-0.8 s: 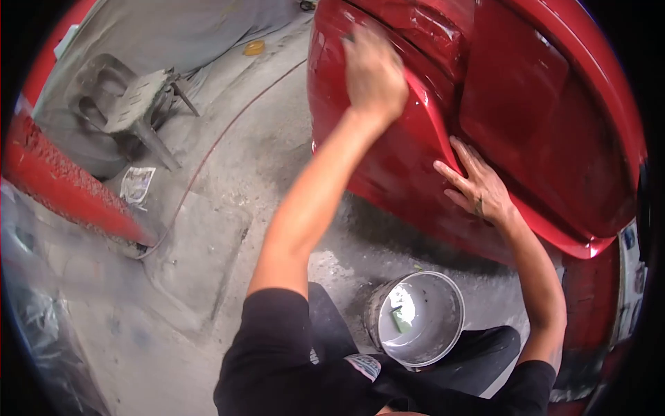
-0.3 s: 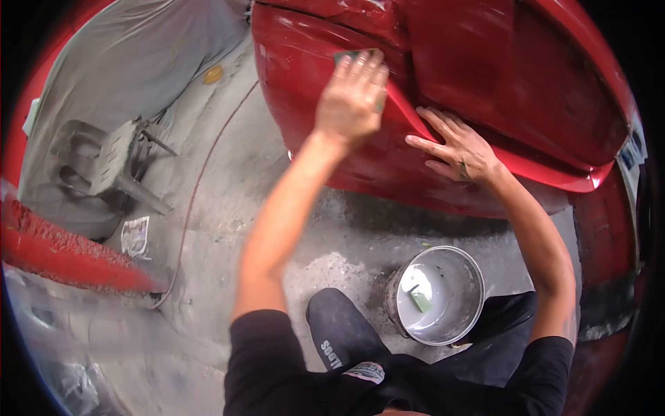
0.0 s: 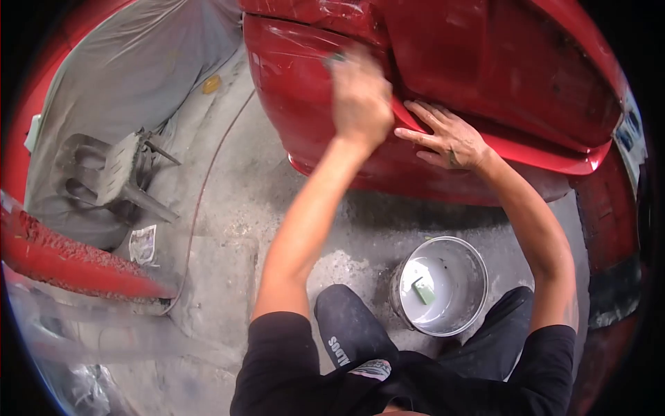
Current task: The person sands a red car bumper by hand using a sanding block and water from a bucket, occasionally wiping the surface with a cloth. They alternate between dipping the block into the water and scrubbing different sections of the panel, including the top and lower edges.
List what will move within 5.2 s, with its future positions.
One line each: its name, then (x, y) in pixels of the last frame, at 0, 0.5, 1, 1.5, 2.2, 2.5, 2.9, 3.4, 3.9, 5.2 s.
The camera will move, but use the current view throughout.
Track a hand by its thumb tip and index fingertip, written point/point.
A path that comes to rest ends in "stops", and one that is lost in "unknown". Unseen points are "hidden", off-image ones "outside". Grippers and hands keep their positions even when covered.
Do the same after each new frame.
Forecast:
sanding block wrapped in dark green sandpaper: (351, 69) (395, 105) (394, 105) (297, 69) (351, 89) (275, 62) (297, 84) (329, 117) (353, 145) hidden
left hand: (375, 74)/(361, 54) (408, 109)/(402, 90) (408, 113)/(404, 95) (319, 59)/(295, 43) (366, 83)/(344, 58) (286, 49)/(267, 46) (299, 75)/(288, 76) (348, 106)/(313, 104) (364, 130)/(329, 129) (283, 102)/(268, 95)
right hand: (423, 146)/(397, 126) (434, 140)/(427, 117) (491, 155)/(500, 129) (487, 154)/(494, 124) (478, 156)/(482, 119) (479, 155)/(481, 119) (477, 153)/(480, 120) (477, 154)/(480, 122) (476, 153)/(477, 122) (475, 154)/(474, 120)

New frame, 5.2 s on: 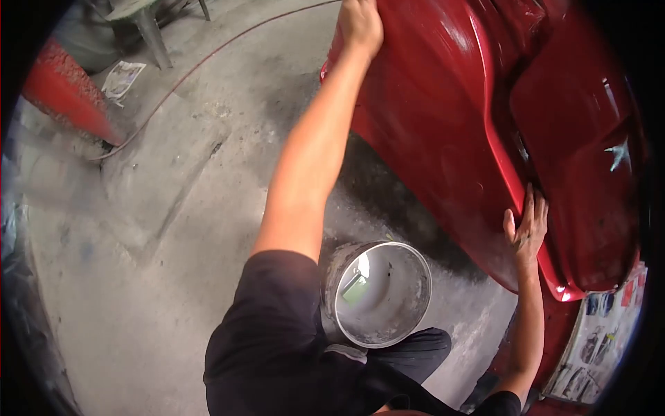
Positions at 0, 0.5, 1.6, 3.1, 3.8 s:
sanding block wrapped in dark green sandpaper: hidden hidden (403, 164) (449, 235) (465, 148)
left hand: (386, 3)/outside (425, 60)/(387, 36) (410, 148)/(384, 131) (449, 203)/(460, 200) (396, 243)/(398, 237)
right hand: (509, 205)/(532, 179) (510, 205)/(532, 182) (510, 203)/(529, 180) (472, 237)/(452, 201) (456, 169)/(465, 131)

